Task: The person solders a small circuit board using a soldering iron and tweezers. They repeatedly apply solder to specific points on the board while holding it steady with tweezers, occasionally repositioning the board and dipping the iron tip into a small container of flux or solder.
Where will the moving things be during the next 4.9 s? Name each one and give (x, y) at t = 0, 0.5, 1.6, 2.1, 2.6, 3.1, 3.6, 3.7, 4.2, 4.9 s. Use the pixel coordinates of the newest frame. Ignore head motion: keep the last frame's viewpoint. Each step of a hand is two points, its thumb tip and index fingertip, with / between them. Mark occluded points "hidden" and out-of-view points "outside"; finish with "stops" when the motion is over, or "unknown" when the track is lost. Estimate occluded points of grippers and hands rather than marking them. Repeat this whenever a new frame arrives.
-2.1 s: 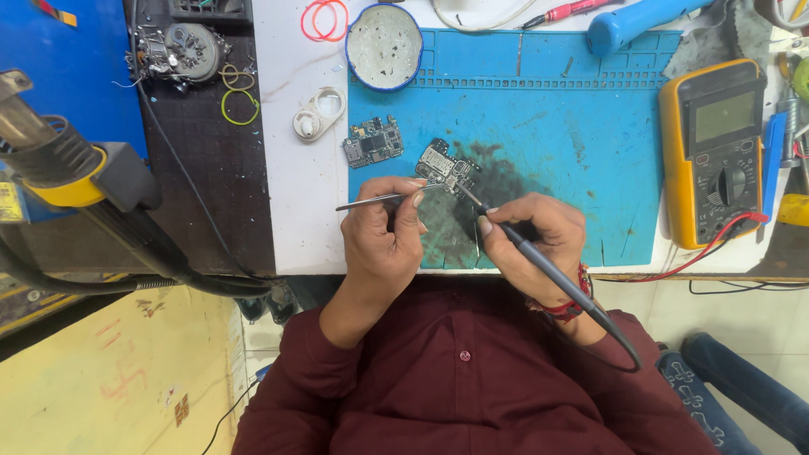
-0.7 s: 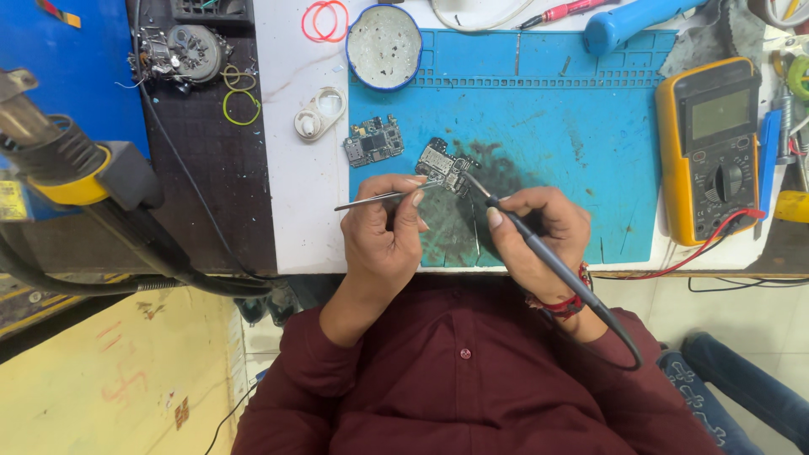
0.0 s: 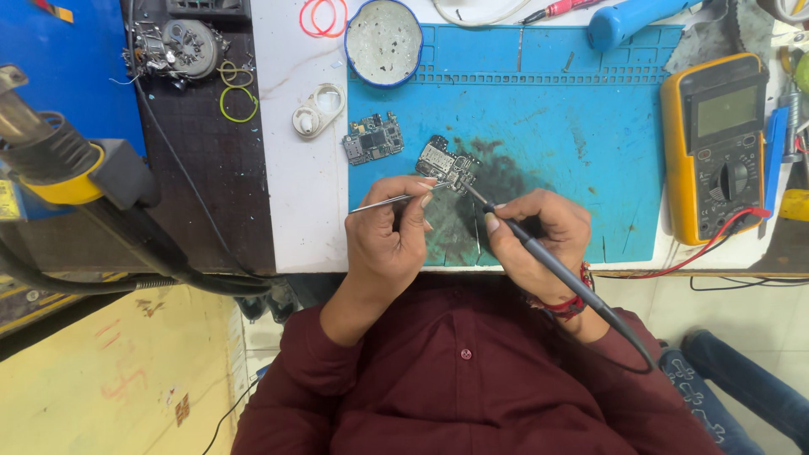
metal tweezers: (393, 198) (393, 199) (393, 197) (393, 197) (390, 196) (368, 232) (358, 190) (361, 192) (364, 188) (384, 184)
grey corded soldering iron: (532, 246) (532, 247) (533, 247) (532, 246) (536, 232) (469, 216) (489, 204) (489, 201) (517, 212) (521, 242)
left hand: (424, 193)/(421, 185) (423, 193)/(422, 185) (424, 194)/(420, 185) (423, 194)/(421, 185) (421, 195)/(416, 183) (399, 220)/(392, 203) (401, 185)/(392, 167) (404, 186)/(394, 168) (405, 184)/(393, 172) (416, 180)/(408, 174)
right hand: (496, 215)/(503, 212) (496, 215)/(503, 212) (498, 215)/(505, 213) (496, 216)/(503, 215) (502, 204)/(508, 192) (461, 200)/(445, 163) (456, 202)/(472, 158) (454, 196)/(474, 153) (478, 198)/(506, 156) (476, 211)/(488, 209)

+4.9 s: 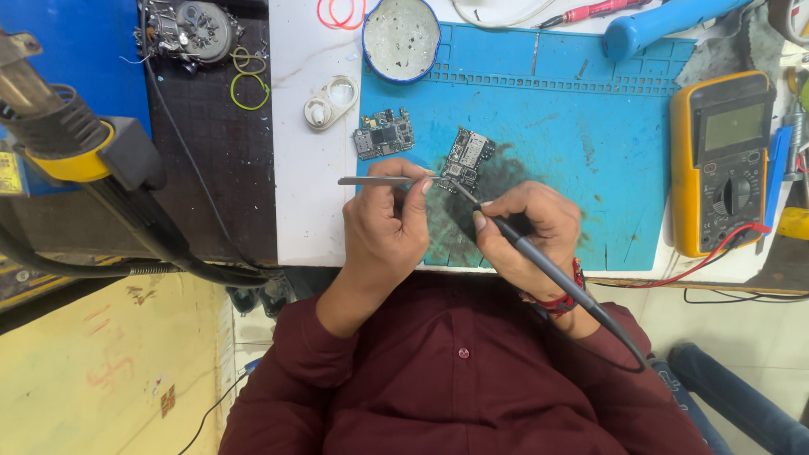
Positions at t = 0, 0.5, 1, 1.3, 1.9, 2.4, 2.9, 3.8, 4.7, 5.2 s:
metal tweezers: (391, 181) (390, 183) (390, 182) (389, 182) (387, 183) (385, 184) (385, 184) (386, 181) (391, 188) (402, 194)
grey corded soldering iron: (525, 246) (523, 246) (522, 244) (522, 243) (521, 244) (519, 246) (519, 248) (522, 231) (511, 226) (539, 235)
small black circuit board with silver shield: (465, 159) (465, 159) (465, 159) (465, 159) (465, 159) (465, 159) (465, 159) (465, 159) (468, 181) (471, 185)
left hand: (424, 179)/(415, 172) (423, 179)/(415, 172) (423, 180)/(414, 172) (420, 181)/(411, 172) (422, 181)/(412, 174) (421, 182)/(411, 174) (421, 181)/(412, 175) (421, 180)/(411, 174) (427, 185)/(418, 175) (437, 190)/(429, 183)
right hand: (481, 213)/(493, 211) (482, 213)/(492, 211) (481, 213)/(491, 210) (481, 213)/(490, 210) (476, 214)/(486, 209) (476, 218)/(486, 212) (475, 219)/(484, 214) (490, 198)/(485, 178) (472, 207)/(500, 170) (496, 203)/(505, 200)

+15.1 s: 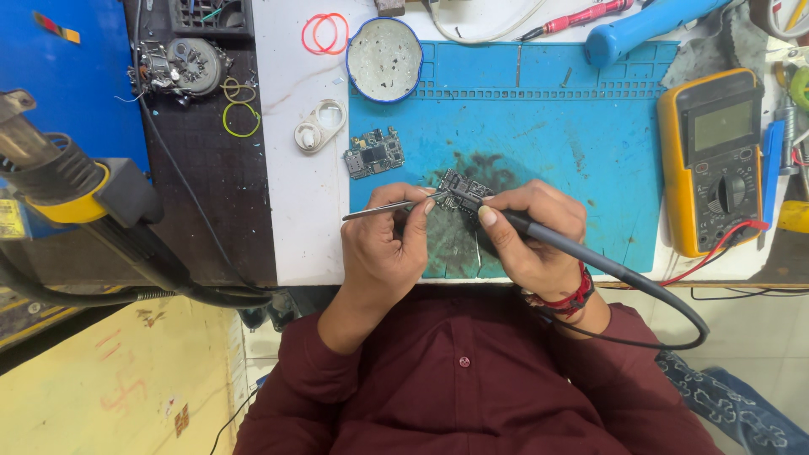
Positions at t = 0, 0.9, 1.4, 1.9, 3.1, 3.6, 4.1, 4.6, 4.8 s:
metal tweezers: (393, 206) (392, 205) (391, 203) (375, 219) (368, 170) (375, 178) stops
grey corded soldering iron: (535, 230) (533, 229) (540, 223) (481, 216) (511, 196) (525, 199) stops
small black circuit board with silver shield: (463, 195) (463, 195) (463, 195) (446, 190) (458, 179) stops
left hand: (427, 200)/(420, 195) (426, 200)/(418, 194) (426, 197)/(418, 191) (406, 215)/(401, 206) (401, 170)/(389, 161) (409, 176)/(399, 167) stops
right hand: (484, 209)/(491, 203) (482, 206)/(489, 201) (489, 194)/(497, 181) (455, 218)/(468, 165) (484, 170)/(501, 139) (485, 181)/(487, 176) stops

